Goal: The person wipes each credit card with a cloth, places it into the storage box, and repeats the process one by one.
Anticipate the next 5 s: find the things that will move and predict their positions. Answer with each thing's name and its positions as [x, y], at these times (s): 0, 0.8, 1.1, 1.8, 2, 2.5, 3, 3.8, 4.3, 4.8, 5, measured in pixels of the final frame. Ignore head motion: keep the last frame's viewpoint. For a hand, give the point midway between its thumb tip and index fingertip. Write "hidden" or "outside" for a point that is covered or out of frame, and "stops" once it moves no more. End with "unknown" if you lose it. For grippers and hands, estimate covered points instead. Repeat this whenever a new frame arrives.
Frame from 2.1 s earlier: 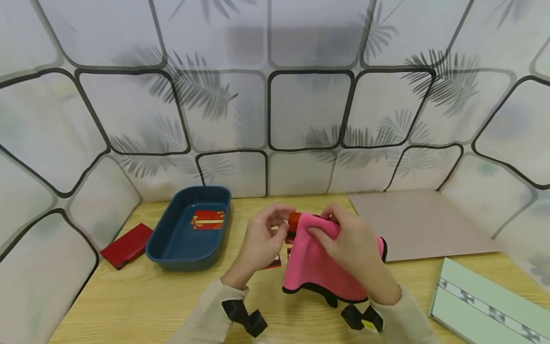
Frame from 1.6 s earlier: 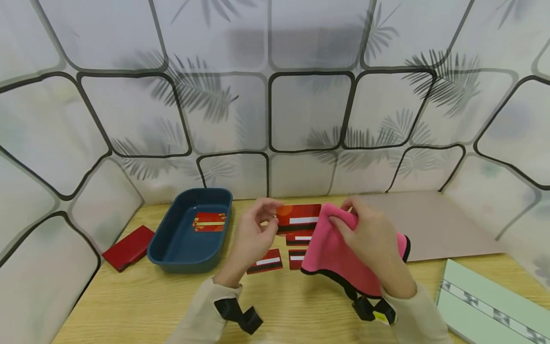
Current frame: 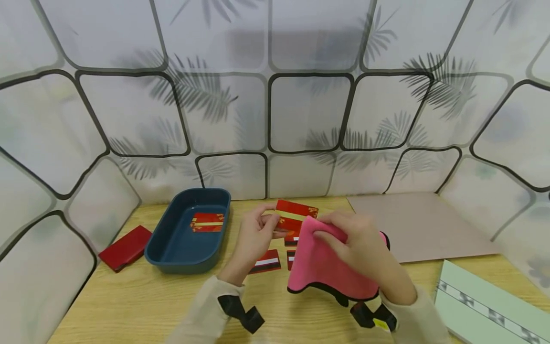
red credit card with gold stripe: [296, 217] [308, 216] [305, 217] [301, 224] [297, 225] [297, 227] [293, 223] [297, 229] [302, 225] [293, 232] [294, 233]
left hand: [281, 212] [300, 218] [299, 222] [297, 228] [292, 225] [282, 223] [277, 221] [283, 227] [296, 231] [291, 231] [289, 228]
right hand: [313, 230] [302, 228] [303, 227] [308, 233] [316, 231] [334, 219] [329, 218] [307, 239] [306, 235] [313, 233] [316, 230]

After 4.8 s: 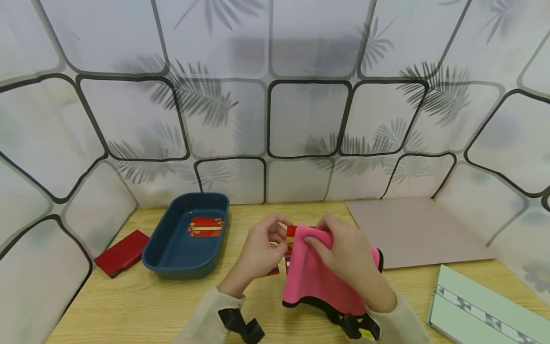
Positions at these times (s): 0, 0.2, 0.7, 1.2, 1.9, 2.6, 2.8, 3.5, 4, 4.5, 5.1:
pink cloth with black trim: [325, 270] [327, 268] [354, 258] [351, 258] [349, 262] [349, 264] [352, 261] [349, 262] stops
red credit card with gold stripe: [293, 235] [294, 237] [302, 238] [230, 208] [204, 224] [208, 220] stops
left hand: [290, 235] [288, 232] [280, 232] [213, 205] [186, 217] [208, 217] [233, 242] [253, 268] [255, 264] [279, 243] [286, 245]
right hand: [312, 237] [315, 234] [341, 224] [339, 221] [340, 226] stops

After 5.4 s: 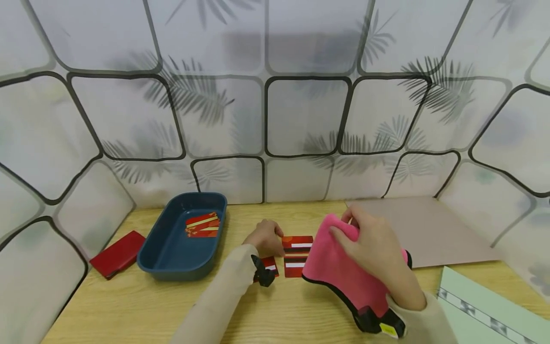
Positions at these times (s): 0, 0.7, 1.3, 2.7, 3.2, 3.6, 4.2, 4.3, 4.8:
pink cloth with black trim: [348, 268] [350, 267] [344, 269] [321, 272] [328, 273] [341, 271] [347, 275] [337, 277] [319, 278]
red credit card with gold stripe: [297, 245] [296, 233] [302, 221] [302, 228] [302, 229] [301, 237] [295, 227] [297, 228] [299, 231]
left hand: [283, 247] [279, 231] [285, 220] [298, 231] [295, 233] [287, 228] [281, 222] [282, 222] [295, 232]
right hand: [338, 228] [339, 228] [334, 230] [308, 241] [313, 242] [330, 238] [333, 237] [322, 239] [301, 244]

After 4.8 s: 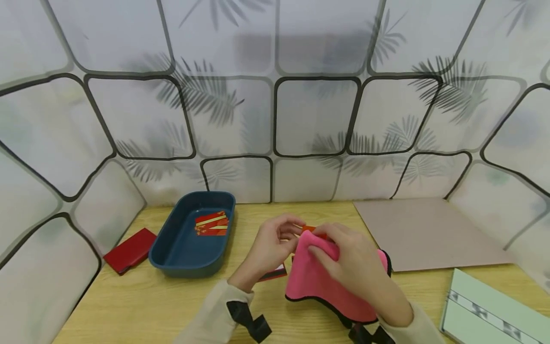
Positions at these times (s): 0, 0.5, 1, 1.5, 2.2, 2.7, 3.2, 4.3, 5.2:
pink cloth with black trim: [328, 277] [330, 275] [339, 273] [352, 263] [329, 277] [334, 274] [345, 269] [332, 285] [344, 281]
red credit card with gold stripe: [310, 229] [313, 229] [305, 234] [307, 224] [317, 228] [320, 229] [310, 232] [314, 234] [306, 241]
left hand: [304, 232] [303, 233] [296, 229] [288, 218] [304, 228] [307, 233] [299, 227] [307, 236] [296, 236]
right hand: [310, 243] [317, 241] [325, 235] [344, 223] [315, 246] [319, 238] [334, 228] [313, 250] [330, 241]

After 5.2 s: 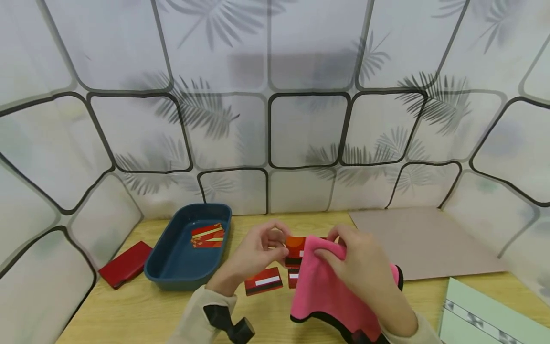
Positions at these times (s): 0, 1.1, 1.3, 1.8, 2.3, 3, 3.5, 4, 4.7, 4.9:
pink cloth with black trim: [337, 289] [366, 273] [361, 272] [358, 275] [347, 289] [333, 295] [330, 284] [328, 282] [339, 279] [343, 276]
red credit card with gold stripe: [300, 249] [300, 236] [296, 238] [293, 221] [300, 230] [311, 241] [310, 238] [307, 237] [303, 244] [305, 241]
left hand: [290, 244] [281, 230] [279, 227] [279, 230] [285, 233] [303, 239] [305, 242] [301, 242] [292, 237] [288, 235]
right hand: [323, 249] [353, 237] [352, 235] [348, 236] [332, 253] [315, 262] [313, 251] [313, 248] [327, 237] [332, 235]

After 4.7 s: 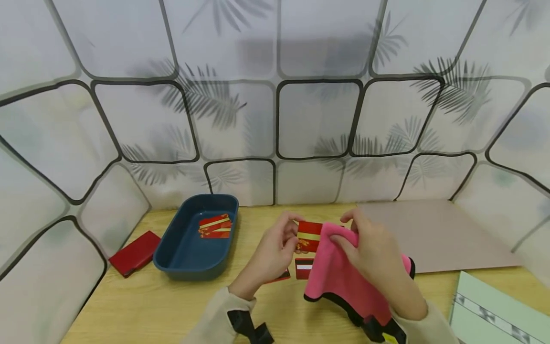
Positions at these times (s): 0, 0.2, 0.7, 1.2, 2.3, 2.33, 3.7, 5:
pink cloth with black trim: [349, 273] [354, 270] [371, 280] [340, 289] [338, 284] [337, 284] [359, 294] [339, 282]
red credit card with gold stripe: [312, 237] [314, 234] [310, 225] [319, 237] [309, 238] [309, 238] [307, 223] [307, 243]
left hand: [300, 230] [297, 228] [291, 223] [313, 237] [309, 237] [308, 237] [288, 220] [300, 236]
right hand: [337, 231] [342, 228] [350, 241] [320, 250] [326, 243] [326, 242] [331, 254] [329, 242]

